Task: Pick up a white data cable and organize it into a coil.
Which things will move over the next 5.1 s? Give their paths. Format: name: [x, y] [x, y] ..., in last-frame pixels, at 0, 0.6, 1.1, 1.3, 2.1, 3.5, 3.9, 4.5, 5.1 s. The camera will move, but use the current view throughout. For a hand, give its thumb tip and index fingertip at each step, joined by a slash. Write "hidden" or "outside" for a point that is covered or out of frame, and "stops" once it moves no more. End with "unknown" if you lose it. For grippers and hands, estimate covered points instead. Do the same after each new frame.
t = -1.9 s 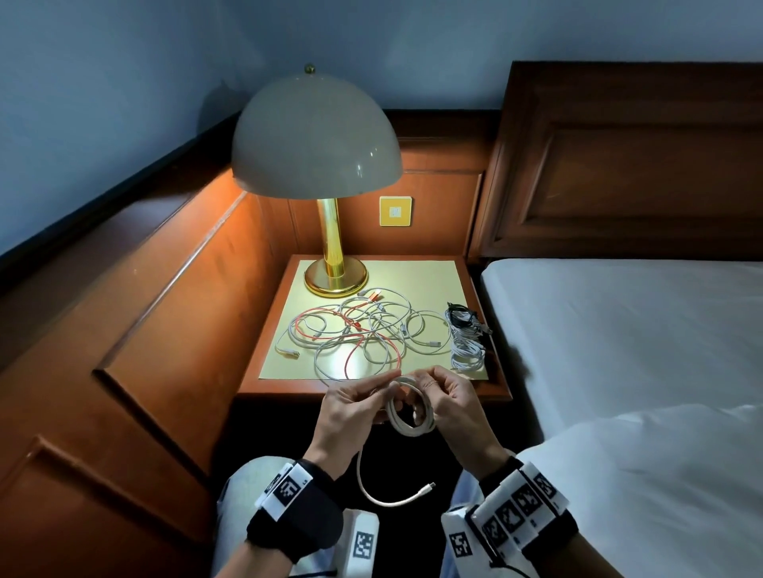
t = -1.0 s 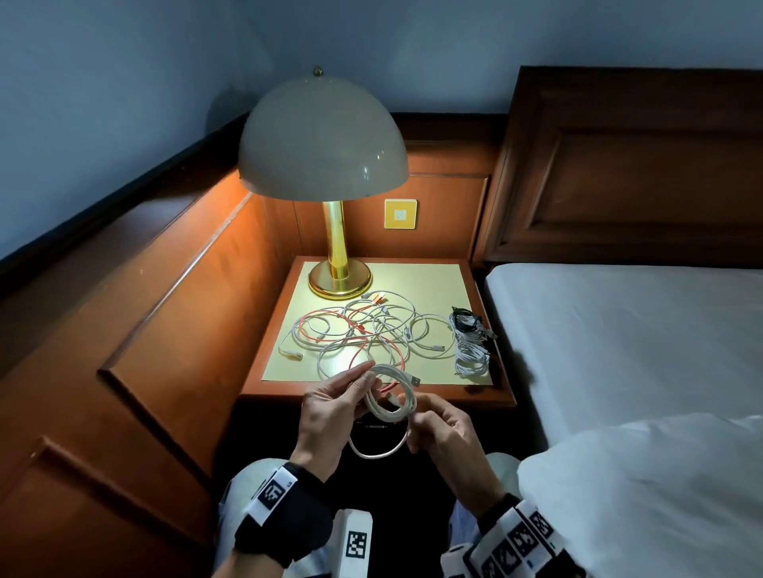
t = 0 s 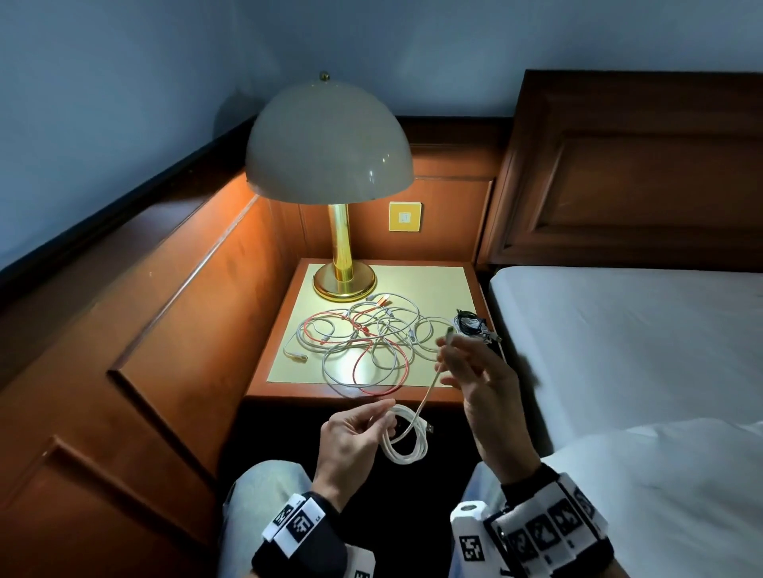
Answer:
white data cable: [404, 434] [376, 406] [402, 420] [404, 425] [411, 426] [433, 458] [425, 451] [410, 443] [413, 436]
left hand: [390, 415]/[391, 401] [358, 389]/[361, 376] [389, 395]/[395, 382] [396, 398]/[400, 389] [395, 406]/[393, 398] [416, 446]/[432, 426] [410, 450]/[415, 425] [389, 435]/[406, 418] [396, 420]/[406, 405]
right hand: [447, 352]/[438, 344] [444, 392]/[440, 397] [405, 396]/[412, 407] [408, 411]/[414, 415] [405, 402]/[400, 391] [421, 373]/[428, 378] [436, 372]/[444, 382] [422, 401]/[415, 390] [419, 426]/[411, 422]

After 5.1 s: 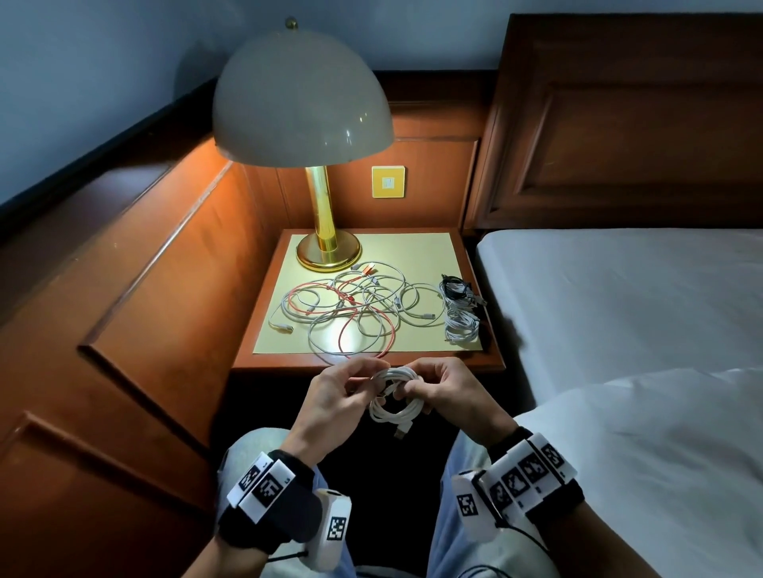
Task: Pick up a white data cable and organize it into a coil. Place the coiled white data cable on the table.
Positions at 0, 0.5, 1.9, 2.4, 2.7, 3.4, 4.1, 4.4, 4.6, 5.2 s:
white data cable: [396, 397] [399, 394] [438, 344] [447, 310] [441, 313] [442, 313] [466, 314] stops
left hand: [379, 383]/[388, 368] [380, 384]/[386, 368] [431, 355]/[430, 326] [437, 325]/[439, 298] [433, 326]/[433, 301] [434, 323]/[432, 302] [467, 329]/[461, 304] [463, 322]/[458, 302] [455, 325]/[454, 306] [449, 322]/[443, 309]
right hand: [402, 388]/[394, 384] [400, 380]/[385, 377] [448, 366]/[453, 330] [470, 326]/[465, 313] [462, 329]/[460, 327] [472, 338]/[462, 331] [475, 328]/[476, 307] [476, 329]/[473, 308] [475, 328]/[472, 309] [478, 327]/[478, 306]

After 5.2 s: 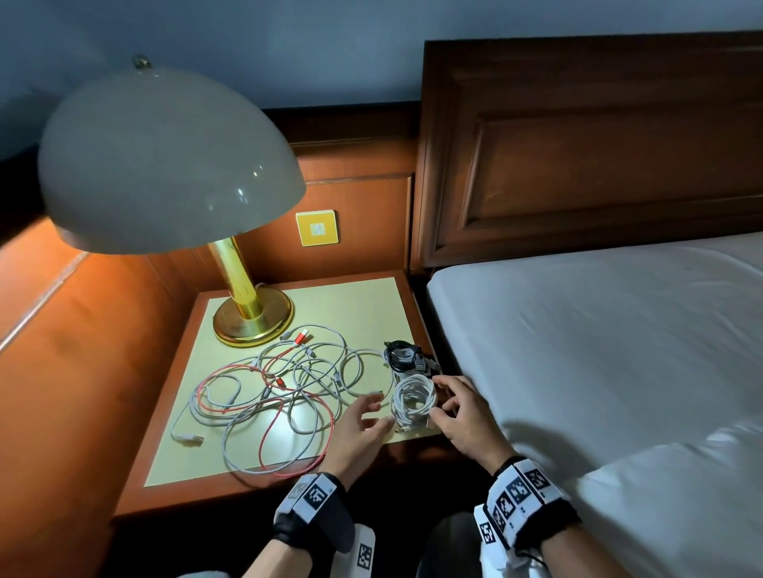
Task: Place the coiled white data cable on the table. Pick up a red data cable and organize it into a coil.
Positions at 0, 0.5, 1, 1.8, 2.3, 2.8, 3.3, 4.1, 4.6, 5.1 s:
red data cable: [266, 387] [266, 387] [266, 387] [279, 428] [289, 462] [289, 448] [293, 446] [300, 442] [301, 443] [330, 475]
left hand: [395, 417]/[388, 394] [317, 450]/[312, 421] [268, 473]/[261, 436] [246, 439]/[241, 425] [251, 451]/[244, 447] [264, 452]/[264, 443] [266, 442]/[270, 439] [270, 451]/[260, 422] [250, 431]/[252, 421] [238, 433]/[228, 410]
right hand: [432, 410]/[430, 381] [383, 432]/[375, 407] [323, 457]/[317, 425] [336, 506]/[335, 509] [349, 541]/[378, 544] [302, 452]/[341, 404] [303, 451]/[309, 456] [314, 465]/[315, 456] [309, 444]/[314, 449] [354, 480]/[370, 491]

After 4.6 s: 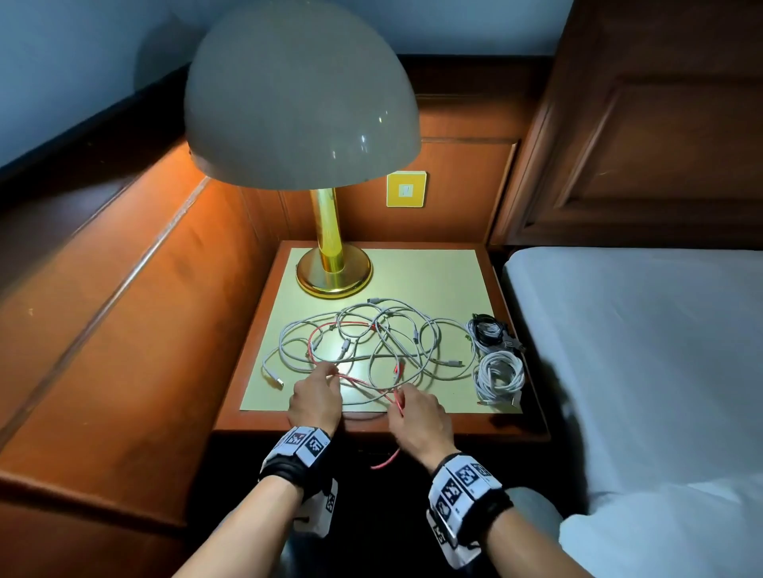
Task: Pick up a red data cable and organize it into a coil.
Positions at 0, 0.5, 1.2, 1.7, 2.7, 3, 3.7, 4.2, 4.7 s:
red data cable: [387, 397] [418, 432] [410, 437] [355, 405] [354, 427] [354, 428] [398, 469] [390, 472] [390, 498]
left hand: [335, 377]/[336, 369] [324, 377]/[314, 355] [364, 410]/[342, 371] [358, 409]/[358, 407] [354, 400]/[357, 406] [353, 402]/[356, 406] [356, 396]/[350, 401] [380, 414]/[387, 427] [403, 465]/[406, 482]
right hand: [395, 399]/[399, 405] [440, 441]/[458, 454] [418, 461]/[412, 435] [365, 419]/[376, 407] [348, 449]/[354, 454] [350, 432]/[352, 439] [404, 484]/[404, 493] [394, 490]/[395, 500] [418, 465]/[403, 451]

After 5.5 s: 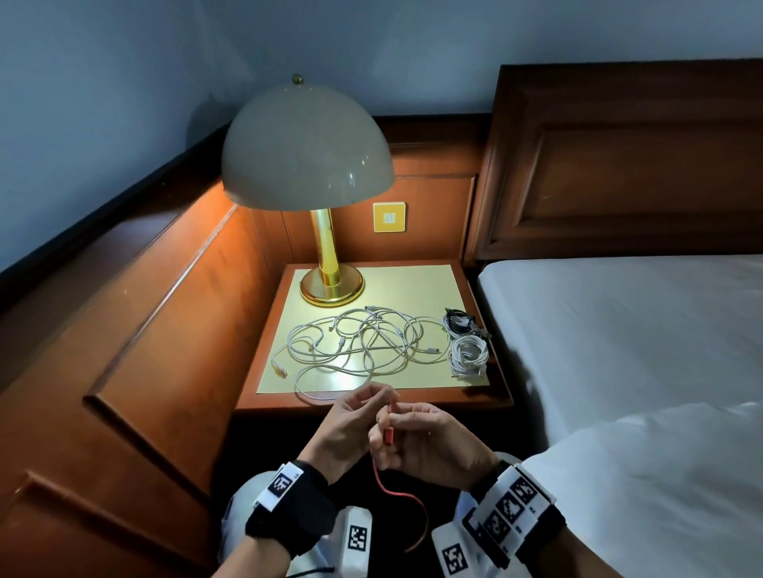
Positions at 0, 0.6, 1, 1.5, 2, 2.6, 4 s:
red data cable: [381, 453] [394, 405] [397, 402] [403, 437] [397, 385] [392, 404] [374, 420]
left hand: [398, 398]/[397, 400] [399, 410]/[400, 420] [393, 392]/[389, 398] [393, 382]/[391, 387] [354, 368]/[357, 370] [379, 386]/[381, 388] [390, 392]/[386, 392]
right hand: [384, 416]/[374, 421] [402, 372]/[387, 368] [399, 402]/[390, 417] [396, 406]/[392, 420] [411, 413]/[407, 426] [400, 414]/[385, 431] [379, 398]/[362, 408]

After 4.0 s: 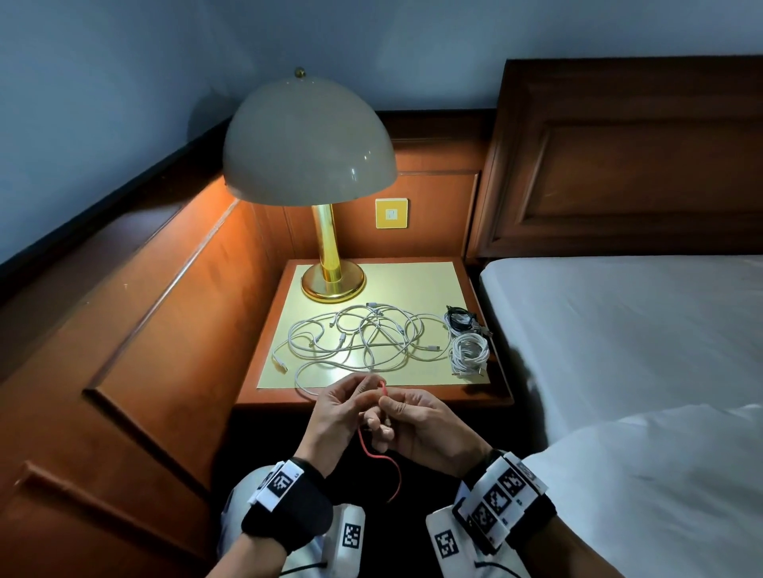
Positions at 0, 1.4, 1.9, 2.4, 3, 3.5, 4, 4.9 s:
red data cable: [373, 417] [390, 408] [384, 400] [406, 374] [402, 396] [397, 387] [412, 367] [391, 413]
left hand: [390, 389]/[386, 389] [396, 395]/[379, 400] [382, 379]/[384, 400] [404, 401]/[405, 417] [392, 380]/[390, 386] [396, 378]/[403, 383] [400, 398]/[400, 405] [394, 384]/[391, 398]
right hand: [378, 396]/[361, 405] [394, 403]/[378, 417] [382, 408]/[372, 415] [398, 354]/[388, 353] [407, 390]/[396, 406] [395, 386]/[379, 390] [404, 376]/[397, 376] [394, 408]/[380, 420]

